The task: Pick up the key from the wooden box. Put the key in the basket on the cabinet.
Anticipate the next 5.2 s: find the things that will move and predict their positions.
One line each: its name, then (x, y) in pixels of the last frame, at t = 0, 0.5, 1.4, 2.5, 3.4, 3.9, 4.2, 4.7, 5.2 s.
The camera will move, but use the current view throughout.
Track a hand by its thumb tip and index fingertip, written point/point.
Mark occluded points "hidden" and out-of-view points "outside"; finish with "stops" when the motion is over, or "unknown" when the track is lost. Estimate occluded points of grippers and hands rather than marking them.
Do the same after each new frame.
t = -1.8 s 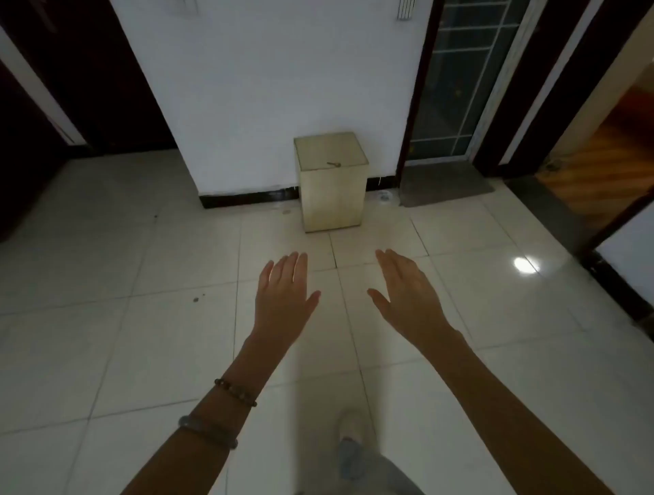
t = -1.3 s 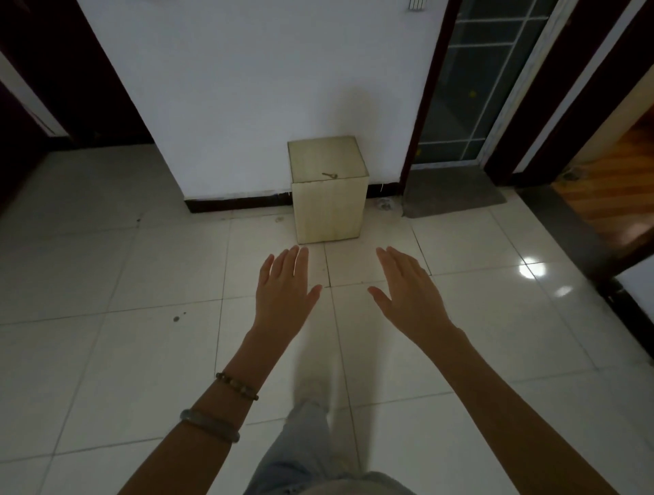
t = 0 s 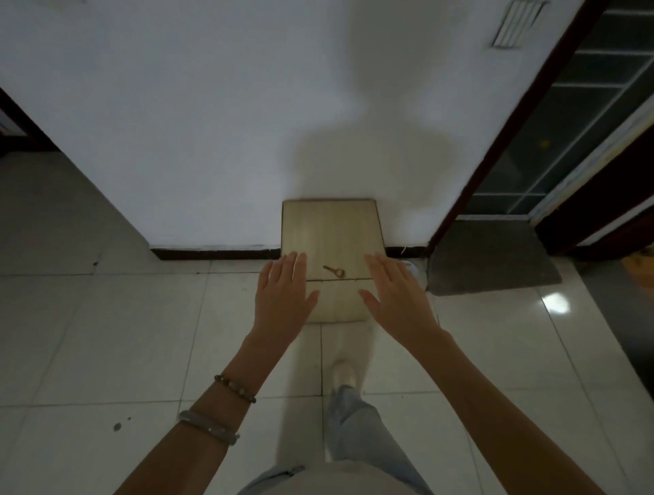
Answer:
brass key: (335, 272) (335, 272) (335, 272) (333, 270) (274, 206) (189, 251) (116, 267) outside outside
left hand: (316, 292)/(298, 256) (333, 235)/(320, 206) (318, 267)/(309, 246) (304, 278)/(296, 261) (242, 248)/(205, 229) (167, 325)/(104, 334) (92, 338)/(17, 353) outside outside
right hand: (361, 289)/(369, 254) (367, 221)/(365, 203) (349, 254)/(350, 243) (340, 271)/(340, 270) (280, 202)/(281, 199) (196, 246)/(195, 241) (115, 259)/(110, 255) outside outside

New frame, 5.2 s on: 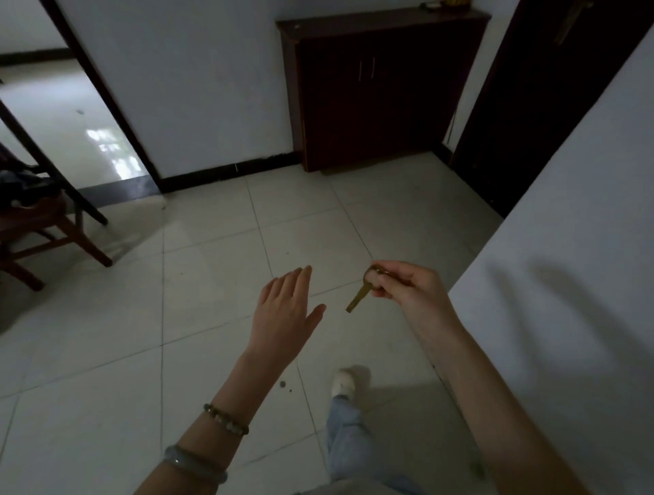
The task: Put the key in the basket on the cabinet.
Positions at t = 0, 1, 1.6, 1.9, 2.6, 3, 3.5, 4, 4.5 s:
brass key: (364, 289) (375, 106) (387, 66) (410, 49) (446, 25) (457, 8) outside outside outside
left hand: (322, 307)/(304, 270) (352, 118)/(344, 100) (366, 78)/(363, 63) (391, 58)/(389, 44) (432, 32)/(431, 20) (443, 17)/(442, 6) (450, 5)/outside outside outside
right hand: (375, 277)/(371, 264) (382, 93)/(381, 93) (394, 58)/(393, 53) (416, 42)/(415, 37) (452, 18)/(451, 15) (463, 0)/outside outside outside outside

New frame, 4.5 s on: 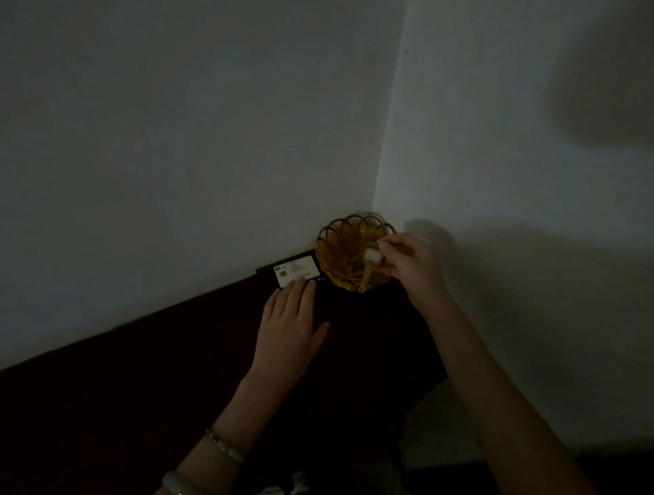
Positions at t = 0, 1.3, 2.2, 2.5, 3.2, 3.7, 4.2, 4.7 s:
left hand: (325, 327)/(309, 284) (328, 304)/(313, 264) (470, 481)/(494, 421) outside unknown
right hand: (380, 245)/(377, 244) (372, 277)/(375, 253) outside/(592, 490) outside unknown

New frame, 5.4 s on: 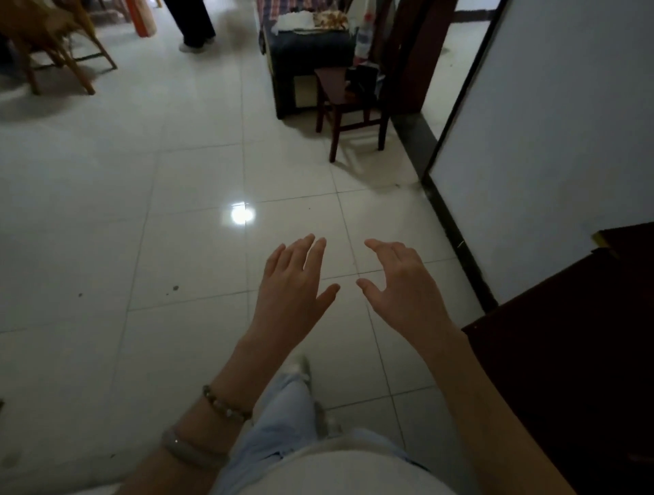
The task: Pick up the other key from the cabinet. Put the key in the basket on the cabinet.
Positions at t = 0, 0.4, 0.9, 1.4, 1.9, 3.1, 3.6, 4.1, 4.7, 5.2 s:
silver key: hidden outside outside outside outside outside outside outside outside (650, 166)
left hand: (336, 286)/(317, 240) (378, 196)/(375, 155) (427, 145)/(440, 110) (505, 123)/(523, 92) (588, 131)/(617, 108) outside outside outside outside outside
right hand: (356, 280)/(368, 238) (396, 194)/(417, 165) (443, 143)/(471, 122) (528, 124)/(560, 105) (611, 130)/(651, 120) outside outside outside outside outside

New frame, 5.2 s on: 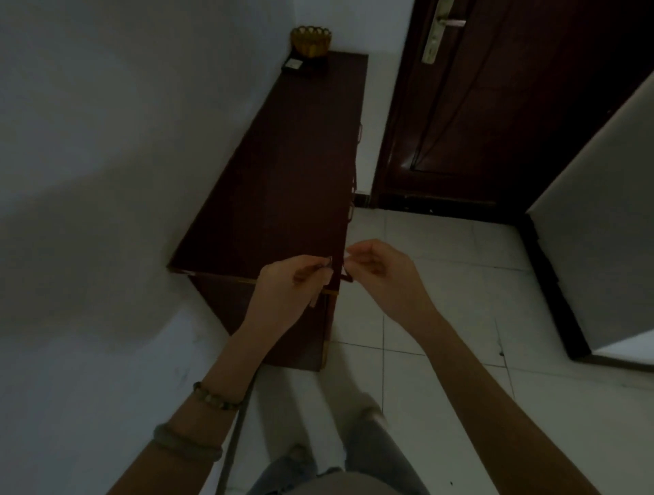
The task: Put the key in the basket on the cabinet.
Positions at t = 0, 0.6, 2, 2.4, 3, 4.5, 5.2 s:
silver key: (322, 283) (476, 234) (427, 93) (403, 65) (366, 37) (314, 45) (337, 7)
left hand: (326, 269)/(330, 259) (467, 222)/(483, 220) (421, 88)/(425, 86) (397, 59)/(400, 57) (360, 33)/(363, 30) (311, 39)/(308, 38) (349, 20)/(334, 2)
right hand: (347, 262)/(344, 251) (524, 247)/(525, 224) (456, 102)/(455, 90) (427, 68)/(426, 57) (387, 40)/(383, 32) (347, 24)/(341, 16) (352, 18)/(346, 8)

